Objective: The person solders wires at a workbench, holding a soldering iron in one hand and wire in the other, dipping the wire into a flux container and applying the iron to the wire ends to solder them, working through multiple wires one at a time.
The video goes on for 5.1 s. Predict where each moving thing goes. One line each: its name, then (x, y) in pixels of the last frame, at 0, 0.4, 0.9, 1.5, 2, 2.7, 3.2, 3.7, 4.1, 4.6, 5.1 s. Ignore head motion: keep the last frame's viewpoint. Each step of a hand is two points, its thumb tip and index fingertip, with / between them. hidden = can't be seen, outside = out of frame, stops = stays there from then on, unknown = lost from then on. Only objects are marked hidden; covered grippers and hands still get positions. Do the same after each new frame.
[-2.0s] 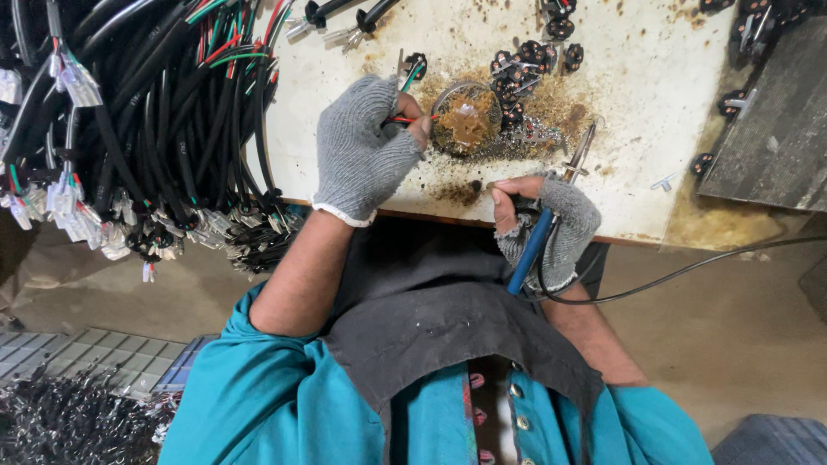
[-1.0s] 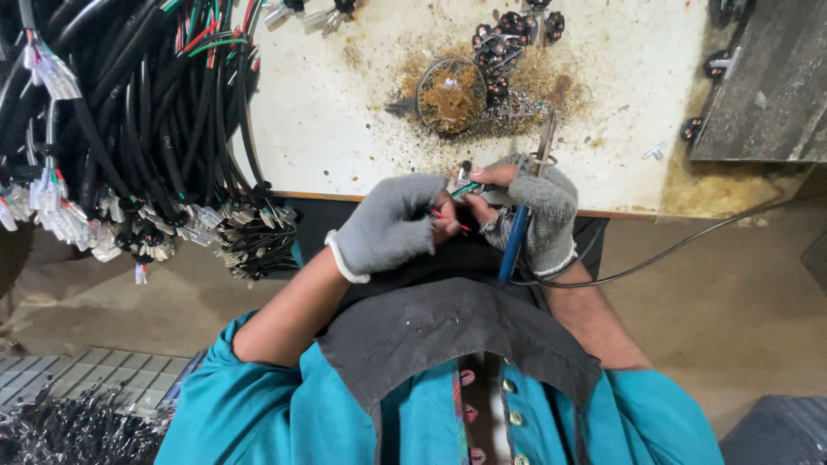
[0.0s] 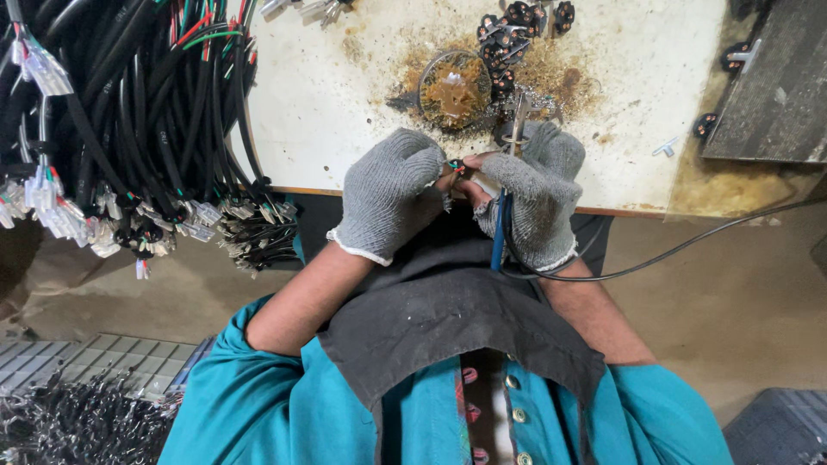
blue-handled soldering iron: (507, 189) (515, 233) (508, 237) (506, 236) (509, 239) (507, 238) (521, 241) (561, 123) (575, 139) (551, 179) (529, 198)
small round black connector: hidden hidden hidden hidden hidden hidden hidden (499, 110) (514, 122) (496, 161) (478, 155)
right hand: (466, 181)/(471, 157) (478, 244)/(494, 202) (482, 229)/(486, 215) (481, 225)/(486, 215) (489, 235)/(488, 212) (485, 235)/(483, 217) (501, 210)/(508, 211) (506, 113)/(542, 87) (516, 117)/(554, 96) (514, 160)/(518, 149) (505, 178)/(503, 184)

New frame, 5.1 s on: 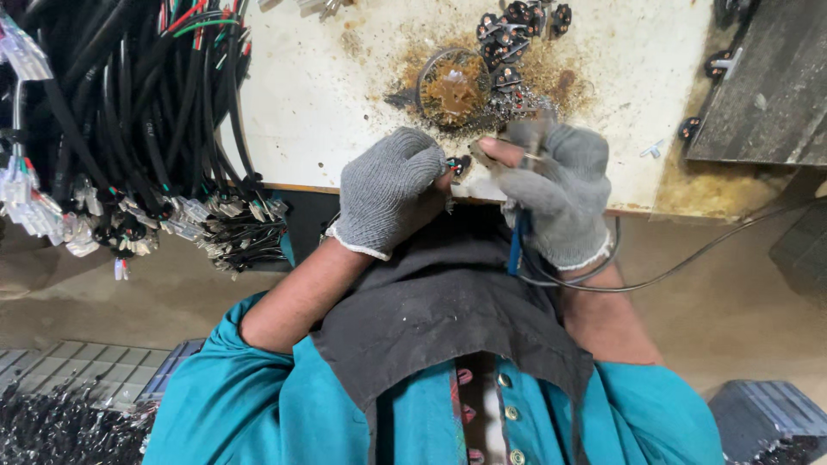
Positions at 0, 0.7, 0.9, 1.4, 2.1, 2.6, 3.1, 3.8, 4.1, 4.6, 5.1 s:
blue-handled soldering iron: (527, 196) (512, 189) (537, 157) (522, 166) (528, 186) (526, 199) (514, 191) (510, 196) (536, 199) (576, 212) (557, 205)
black cable with red and green wires: (450, 165) (449, 170) (449, 170) (449, 170) (449, 167) (423, 186) hidden hidden hidden hidden hidden
black cable with red and green wires: hidden hidden hidden hidden hidden hidden hidden (251, 131) (319, 180) (442, 210) (454, 200)
small round black connector: (481, 152) (491, 136) (494, 133) (489, 137) (479, 157) (472, 171) stops
left hand: (448, 177)/(436, 173) (442, 189)/(432, 179) (443, 182)/(437, 173) (447, 179)/(436, 170) (445, 177)/(435, 168) (422, 205)/(421, 153) unknown
right hand: (503, 176)/(501, 181) (473, 170)/(483, 164) (486, 146)/(499, 149) (491, 157)/(498, 139) (485, 172)/(488, 156) (468, 181)/(482, 156) (502, 167)/(492, 158) (457, 182)/(480, 163) (466, 191)/(489, 161) (495, 200)/(502, 193) (478, 200)/(489, 192)

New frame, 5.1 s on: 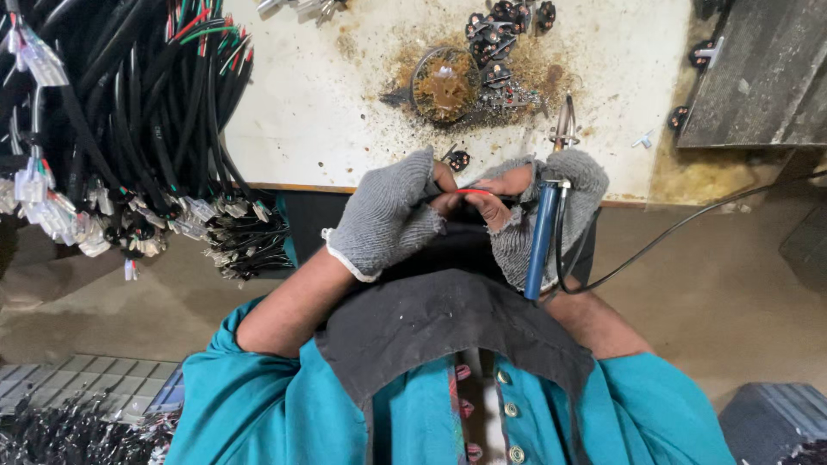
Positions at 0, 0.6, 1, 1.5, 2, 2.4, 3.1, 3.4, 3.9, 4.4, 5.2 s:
blue-handled soldering iron: (550, 196) (546, 194) (541, 192) (522, 185) (499, 189) (519, 217) (511, 226) (495, 234) (499, 236) (508, 231) (524, 230)
black cable with red and green wires: (450, 194) (436, 192) (434, 190) (383, 114) (397, 145) (434, 169) (441, 170) stops
left hand: (454, 202)/(446, 191) (445, 198)/(441, 178) (451, 203)/(445, 188) (404, 117)/(399, 114) (411, 143)/(412, 144) (442, 179)/(436, 170) (444, 170)/(433, 161) (446, 172)/(434, 158) stops
right hand: (473, 194)/(484, 186) (475, 195)/(483, 188) (471, 193)/(482, 189) (475, 167)/(486, 159) (455, 174)/(471, 166) (479, 223)/(493, 178) (480, 216)/(488, 202) (472, 207)/(478, 224) (479, 210)/(489, 224) (484, 225)/(489, 213) (506, 193)/(510, 212)

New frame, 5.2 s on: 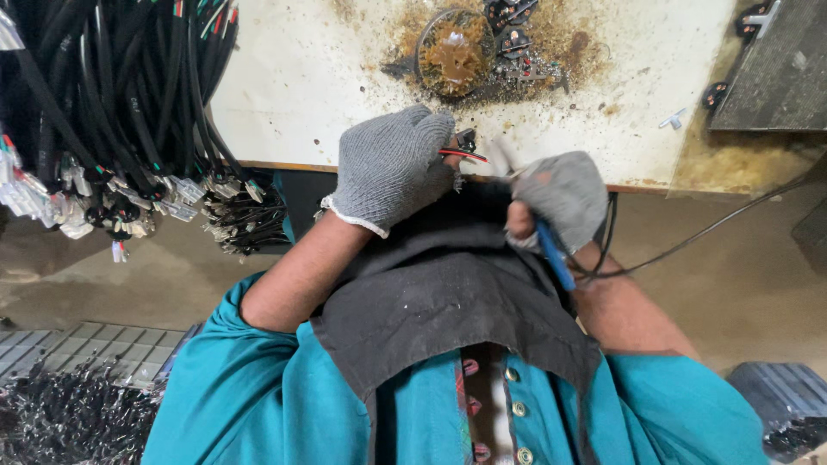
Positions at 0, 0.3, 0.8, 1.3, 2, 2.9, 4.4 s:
blue-handled soldering iron: (535, 217) (535, 179) (527, 153) (552, 158) (551, 191) (553, 167) (536, 166)
black cable with red and green wires: (448, 152) (449, 151) (448, 151) (451, 154) (469, 169) (465, 164) (394, 80)
small round black connector: (467, 139) (467, 139) (464, 138) (465, 141) (464, 133) (457, 121) (395, 26)
left hand: (456, 158)/(440, 142) (454, 159)/(442, 140) (452, 161)/(443, 140) (456, 170)/(448, 140) (455, 169)/(460, 156) (458, 174)/(455, 163) (424, 81)/(405, 78)
right hand: (517, 177)/(521, 197) (532, 144)/(518, 144) (480, 160)/(488, 136) (478, 157)/(487, 159) (482, 170)/(493, 165) (481, 165)/(489, 161) (482, 141)/(487, 138)

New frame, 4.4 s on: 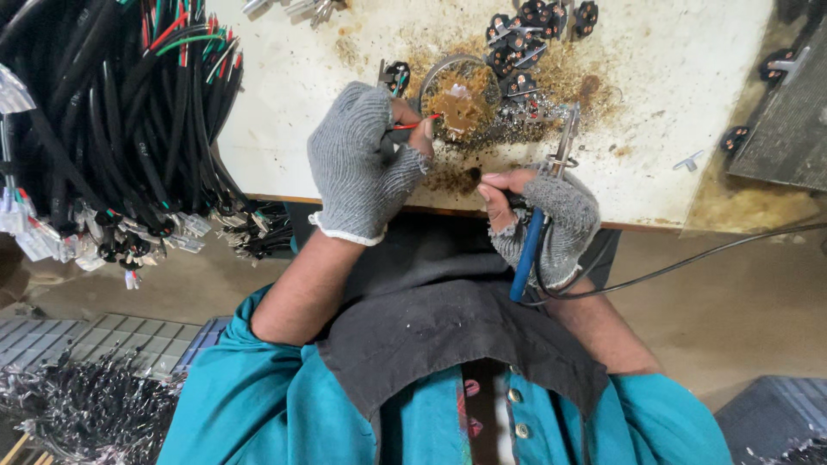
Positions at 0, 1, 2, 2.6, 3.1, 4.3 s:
blue-handled soldering iron: (541, 211) (553, 219) (514, 212) (510, 213) (510, 260) (513, 261)
black cable with red and green wires: (397, 125) (420, 219) (440, 194) (443, 189) stops
small round black connector: (398, 74) (441, 176) (455, 188) stops
left hand: (427, 125)/(407, 125) (440, 239)/(427, 228) (441, 208)/(430, 192) (435, 210)/(432, 190) (447, 194)/(433, 189) (448, 194)/(437, 184)
right hand: (486, 182)/(492, 180) (492, 203)/(494, 192) (466, 199)/(474, 180) (472, 197)/(472, 179) (475, 263)/(489, 226) (484, 255)/(490, 239)

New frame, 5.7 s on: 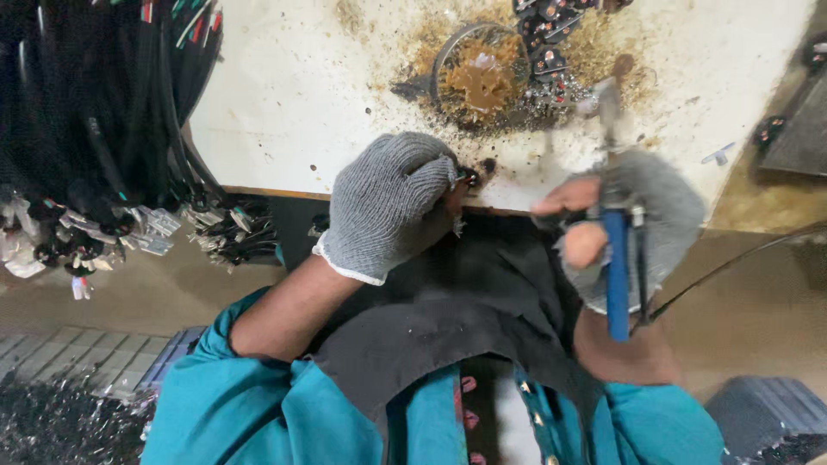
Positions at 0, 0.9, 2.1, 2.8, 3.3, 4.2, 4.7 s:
blue-handled soldering iron: (614, 220) (703, 46) (530, 213) (553, 191) (525, 227) (627, 239) (594, 245)
black cable with red and green wires: (460, 180) (460, 180) (439, 188) hidden hidden hidden hidden
black cable with red and green wires: hidden hidden hidden hidden (154, 144) (476, 235) (470, 234)
small round black connector: hidden hidden hidden (510, 166) (498, 166) (484, 172) (484, 172)
left hand: (459, 188)/(448, 177) (457, 199)/(446, 189) (418, 214)/(421, 184) (486, 292)/(492, 267) (195, 146)/(158, 143) (393, 271)/(400, 252) (462, 249)/(462, 236)
right hand: (559, 191)/(589, 192) (613, 19)/outside (494, 189)/(489, 182) (510, 176)/(521, 165) (495, 189)/(514, 186) (524, 224)/(534, 206) (504, 242)/(506, 228)

